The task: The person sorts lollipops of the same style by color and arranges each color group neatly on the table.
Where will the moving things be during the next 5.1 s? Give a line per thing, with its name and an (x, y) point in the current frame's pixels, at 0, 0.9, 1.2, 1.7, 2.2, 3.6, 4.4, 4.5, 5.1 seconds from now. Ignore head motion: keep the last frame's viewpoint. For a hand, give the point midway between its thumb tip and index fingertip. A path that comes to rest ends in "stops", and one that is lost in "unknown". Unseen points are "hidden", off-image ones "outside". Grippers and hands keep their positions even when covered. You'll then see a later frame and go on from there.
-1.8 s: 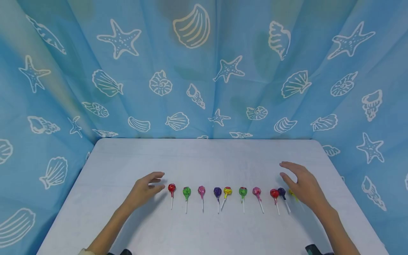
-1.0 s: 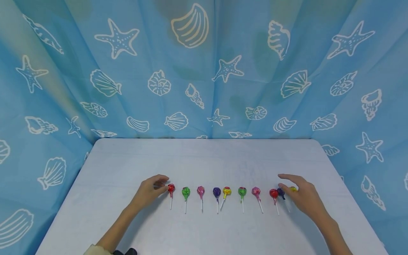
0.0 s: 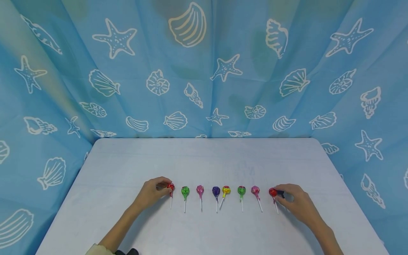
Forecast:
red lollipop: (171, 188) (171, 188) (171, 188) (169, 180) (168, 167) (169, 153) stops
red lollipop: (273, 193) (272, 192) (271, 191) (271, 192) (271, 191) (272, 185) (242, 161) (238, 159) (213, 150)
left hand: (176, 185) (176, 185) (176, 185) (173, 176) (171, 163) (172, 150) stops
right hand: (275, 191) (273, 188) (272, 188) (272, 188) (271, 188) (273, 183) (244, 159) (240, 157) (216, 148)

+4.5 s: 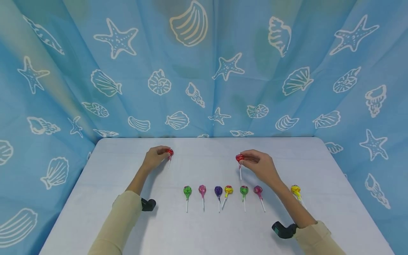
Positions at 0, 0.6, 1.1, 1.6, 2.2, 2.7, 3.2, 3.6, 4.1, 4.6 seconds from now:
red lollipop: (240, 159) (215, 150) (195, 150) (184, 153) (181, 153) stops
right hand: (242, 157) (218, 148) (200, 148) (188, 150) (186, 151) stops

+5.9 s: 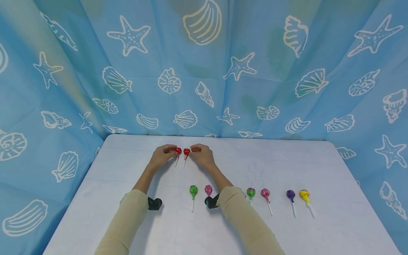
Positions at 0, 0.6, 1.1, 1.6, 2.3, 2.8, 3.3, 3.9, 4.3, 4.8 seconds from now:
left hand: (181, 149) (179, 150) (178, 157) (185, 166) (196, 180) (199, 186) stops
right hand: (194, 150) (197, 153) (200, 154) (205, 156) (228, 166) (248, 173) (256, 185) (255, 189) stops

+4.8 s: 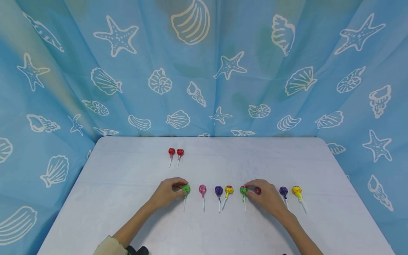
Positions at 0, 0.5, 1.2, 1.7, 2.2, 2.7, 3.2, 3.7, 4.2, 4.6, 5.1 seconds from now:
green lollipop: (186, 190) (172, 180) (167, 177) (166, 176) (167, 175) (167, 175) (167, 175) (167, 175) (166, 174) stops
green lollipop: (244, 191) (244, 191) (244, 190) (243, 191) (244, 185) (227, 175) (201, 172) (182, 171) (179, 172) stops
left hand: (191, 186) (178, 177) (173, 172) (172, 172) (172, 172) (171, 172) stops
right hand: (247, 187) (247, 187) (246, 187) (245, 187) (246, 181) (229, 172) (205, 169) (187, 168) (183, 169) stops

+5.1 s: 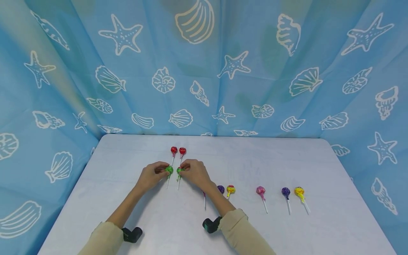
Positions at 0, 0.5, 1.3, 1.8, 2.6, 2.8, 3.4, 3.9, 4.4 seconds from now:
left hand: (174, 167) (174, 167) (174, 167) (173, 167) (168, 167) (168, 168) (190, 180) (202, 186) (205, 186)
right hand: (184, 168) (183, 168) (183, 168) (188, 164) (208, 162) (216, 166) (244, 179) (257, 185) (260, 186)

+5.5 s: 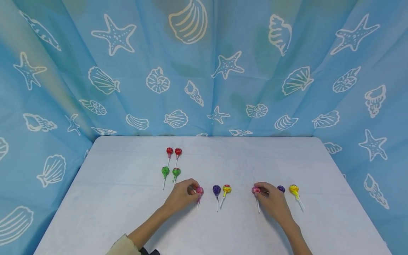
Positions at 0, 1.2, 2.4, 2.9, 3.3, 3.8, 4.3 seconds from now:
pink lollipop: (200, 191) (162, 195) stops
pink lollipop: (256, 191) (256, 190) (214, 186) (186, 192) (178, 195) (174, 194) (173, 194)
left hand: (203, 189) (168, 192) stops
right hand: (256, 186) (256, 186) (216, 184) (189, 188) (181, 191) (178, 190) (177, 190)

